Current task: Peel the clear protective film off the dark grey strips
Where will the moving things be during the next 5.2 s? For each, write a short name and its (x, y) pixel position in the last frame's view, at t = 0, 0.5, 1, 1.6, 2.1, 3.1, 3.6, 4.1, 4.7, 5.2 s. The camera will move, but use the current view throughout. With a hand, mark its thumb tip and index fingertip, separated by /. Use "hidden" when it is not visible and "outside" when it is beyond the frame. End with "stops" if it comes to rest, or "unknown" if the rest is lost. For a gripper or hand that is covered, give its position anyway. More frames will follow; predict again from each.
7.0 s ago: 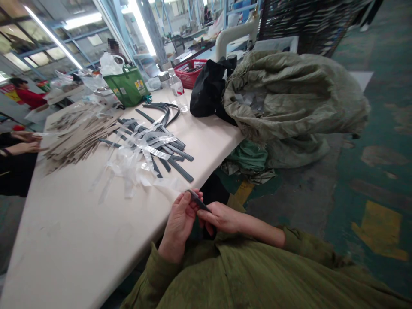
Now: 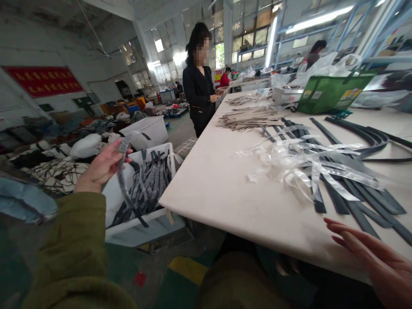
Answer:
bunch of dark grey strips: hidden hidden hidden hidden hidden (408, 192) (408, 192) (380, 177) outside hidden
clear plastic film sleeve: hidden hidden hidden (346, 209) (335, 221) (266, 192) (265, 199) (271, 203) (283, 205) (331, 210)
right hand: (337, 231)/(327, 226) (362, 230)/(345, 226) (321, 202)/(317, 200) (369, 239)/(363, 244) (378, 254)/(363, 252) unknown

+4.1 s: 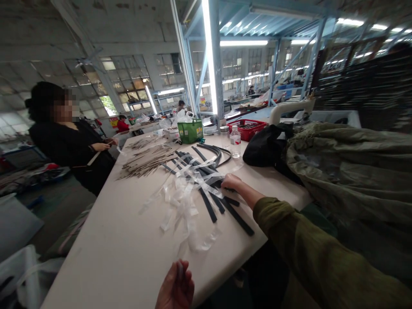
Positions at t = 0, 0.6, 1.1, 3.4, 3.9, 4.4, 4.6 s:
bunch of dark grey strips: (218, 182) (247, 163) hidden (285, 261) (268, 228) (287, 279) (282, 259)
clear plastic film sleeve: (183, 243) (192, 237) (212, 220) (217, 203) (213, 211) (204, 227) (216, 234)
left hand: (182, 268)/(179, 264) (191, 263)/(190, 257) (223, 230)/(225, 227) (231, 205)/(231, 203) (228, 218)/(228, 218) (208, 238)/(211, 237) (225, 242)/(227, 244)
right hand: (221, 185)/(224, 184) (244, 165)/(246, 163) unknown

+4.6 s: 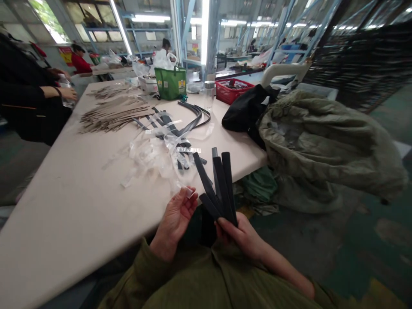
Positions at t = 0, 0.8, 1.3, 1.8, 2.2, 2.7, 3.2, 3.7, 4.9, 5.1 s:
bunch of dark grey strips: (222, 197) (236, 206) (242, 218) (225, 205) (201, 155) (177, 211) (203, 212) (211, 218) (222, 250) (207, 259)
dark grey strip: (211, 208) (217, 216) (220, 226) (208, 221) (160, 167) (154, 228) (171, 224) (181, 231) (177, 223) (172, 222)
clear plastic film sleeve: (178, 183) (189, 187) (194, 194) (185, 186) (46, 81) (104, 210) (132, 205) (145, 207) (150, 205) (145, 202)
left hand: (185, 189)/(187, 190) (205, 197)/(205, 200) (213, 215)/(214, 215) (202, 204)/(205, 205) (102, 121)/(107, 124) (163, 231)/(168, 228) (183, 236)/(190, 231) (208, 248)/(211, 241) (204, 238)/(205, 239) (202, 234)/(204, 234)
right hand: (219, 220)/(222, 240) (235, 235)/(235, 243) (242, 247)/(243, 255) (226, 236)/(226, 242) (189, 188)/(193, 195) (180, 237)/(186, 237) (206, 245)/(213, 250) (213, 249)/(217, 253) (215, 248)/(211, 248) (216, 245)/(212, 244)

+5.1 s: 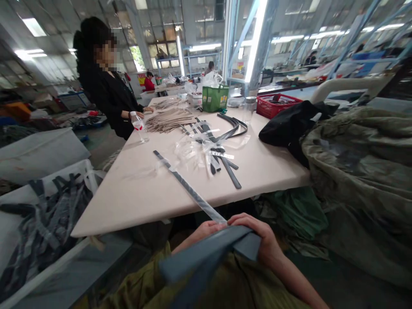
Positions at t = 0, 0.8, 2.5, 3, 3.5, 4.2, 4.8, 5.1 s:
bunch of dark grey strips: (229, 240) (280, 187) hidden (237, 180) (238, 189) (212, 175) (209, 168) (220, 174)
dark grey strip: (203, 204) (201, 263) outside hidden hidden hidden hidden hidden
clear plastic film sleeve: hidden hidden hidden hidden (153, 168) (196, 194) (199, 204) (193, 190)
left hand: (226, 223)/(227, 225) (209, 204)/(214, 202) outside (88, 168)/(90, 167) (143, 177)/(141, 178) (198, 210)/(195, 208) (208, 216)/(210, 218) (202, 196)/(198, 201)
right hand: (239, 233)/(235, 231) (264, 195)/(251, 191) unknown

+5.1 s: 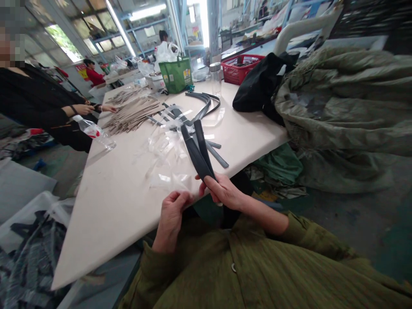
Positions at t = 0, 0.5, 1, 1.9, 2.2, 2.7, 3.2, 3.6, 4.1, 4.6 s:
bunch of dark grey strips: (202, 161) (228, 198) (226, 204) (223, 214) (221, 212) (222, 213) (221, 210) (215, 190) (224, 185) (229, 195)
dark grey strip: hidden hidden hidden hidden hidden hidden hidden hidden (199, 195) (199, 206)
clear plastic film sleeve: (180, 185) (162, 171) (160, 173) (159, 172) (160, 172) (159, 172) (161, 175) (161, 175) (167, 174) (168, 187)
left hand: (190, 191)/(188, 196) (173, 165)/(175, 168) (176, 164)/(179, 168) (174, 169)/(174, 170) (174, 170)/(174, 172) (172, 175)/(171, 176) (182, 179)/(180, 182) (209, 191)/(210, 193) (215, 202)/(217, 203) (225, 218)/(225, 216)
right hand: (201, 177)/(196, 181) (244, 217)/(238, 228) unknown

